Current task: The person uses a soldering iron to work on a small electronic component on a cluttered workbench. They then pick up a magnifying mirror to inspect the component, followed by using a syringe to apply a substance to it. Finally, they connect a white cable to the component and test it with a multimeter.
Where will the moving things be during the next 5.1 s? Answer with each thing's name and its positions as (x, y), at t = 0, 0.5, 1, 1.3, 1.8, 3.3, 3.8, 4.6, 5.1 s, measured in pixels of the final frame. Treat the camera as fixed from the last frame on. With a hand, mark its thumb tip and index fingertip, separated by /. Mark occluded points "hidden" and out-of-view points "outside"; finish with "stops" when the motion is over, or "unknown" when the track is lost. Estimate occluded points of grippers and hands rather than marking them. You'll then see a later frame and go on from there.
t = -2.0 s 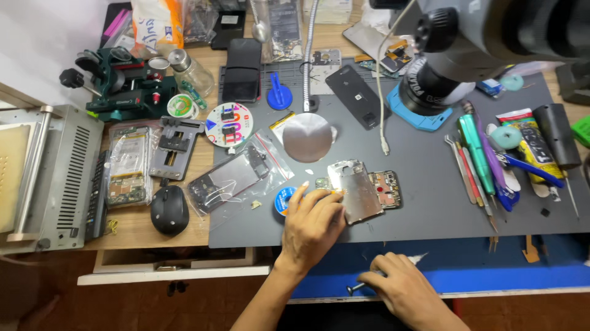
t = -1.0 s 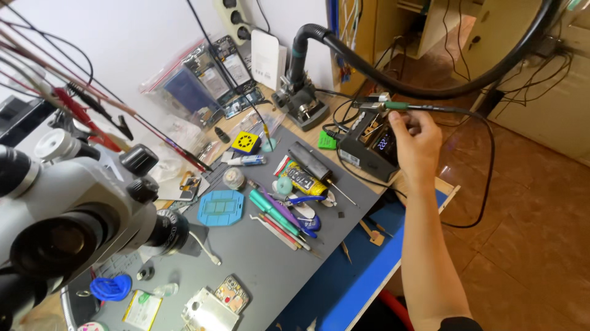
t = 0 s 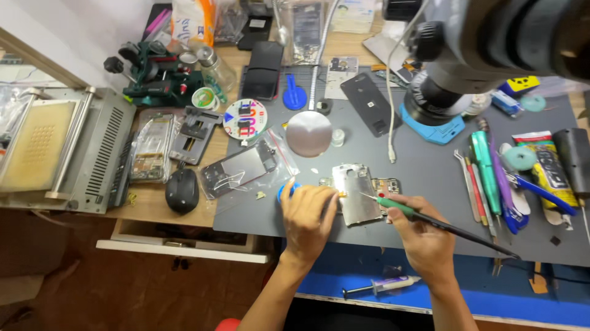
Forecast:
green-handled soldering iron: (402, 209) (389, 203) (384, 206) (385, 208) (381, 208) (374, 211) stops
left hand: (335, 193)/(335, 195) (335, 200)/(334, 208) (339, 199)/(338, 204) (340, 200)/(337, 206) (338, 198)/(336, 207) (339, 198)/(337, 207) stops
right hand: (393, 212)/(391, 200) (384, 204)/(384, 198) (380, 210)/(380, 201) (381, 211)/(381, 202) (378, 211)/(378, 204) (369, 213)/(369, 206) stops

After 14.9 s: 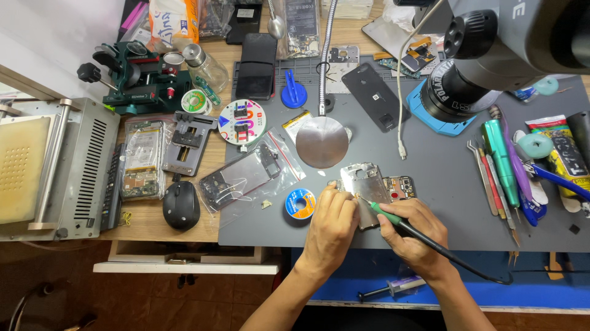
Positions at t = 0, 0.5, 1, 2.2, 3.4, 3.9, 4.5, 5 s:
green-handled soldering iron: (392, 218) (399, 216) (401, 218) (403, 218) outside outside hidden hidden
left hand: (353, 201)/(352, 212) (353, 204)/(352, 210) (351, 207)/(351, 210) (345, 203)/(342, 194) outside outside (309, 172)/(311, 168) (316, 166)/(314, 165)
right hand: (381, 216)/(382, 210) (388, 215)/(392, 207) (389, 215)/(394, 208) (393, 216)/(399, 209) outside outside (525, 210)/(522, 207) (342, 181)/(342, 174)

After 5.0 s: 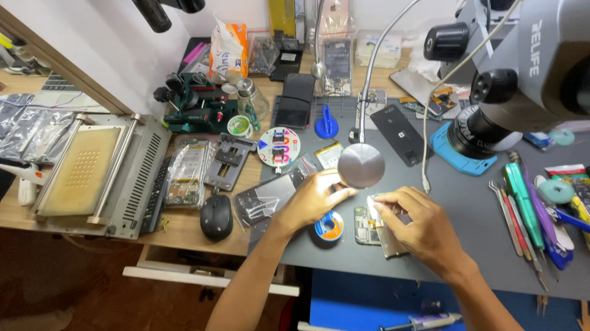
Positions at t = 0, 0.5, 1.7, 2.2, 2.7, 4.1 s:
left hand: (353, 195)/(351, 194) (353, 184)/(359, 185) (339, 170)/(341, 167) (364, 190)/(366, 180) (365, 194)/(365, 182) (365, 194)/(366, 187)
right hand: (380, 210)/(380, 204) (375, 187)/(380, 188) (375, 188)/(377, 190) (383, 188)/(385, 186) (379, 190)/(382, 193) (377, 191)/(380, 194)

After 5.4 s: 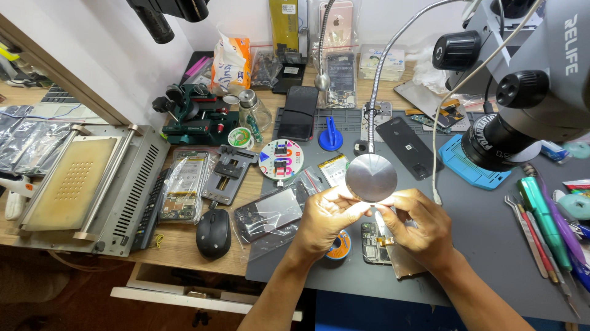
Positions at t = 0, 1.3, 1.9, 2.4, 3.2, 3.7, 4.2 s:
left hand: (370, 207)/(369, 198) (371, 210)/(370, 203) (372, 209)/(370, 199) (370, 207)/(367, 200) (371, 206)/(366, 202) (368, 208)/(364, 204) (352, 203)/(350, 201)
right hand: (381, 204)/(387, 206) (379, 209)/(384, 208) (380, 205)/(386, 206) (383, 203)/(388, 204) (383, 203)/(388, 205) (381, 205)/(385, 206) (397, 285)/(424, 225)

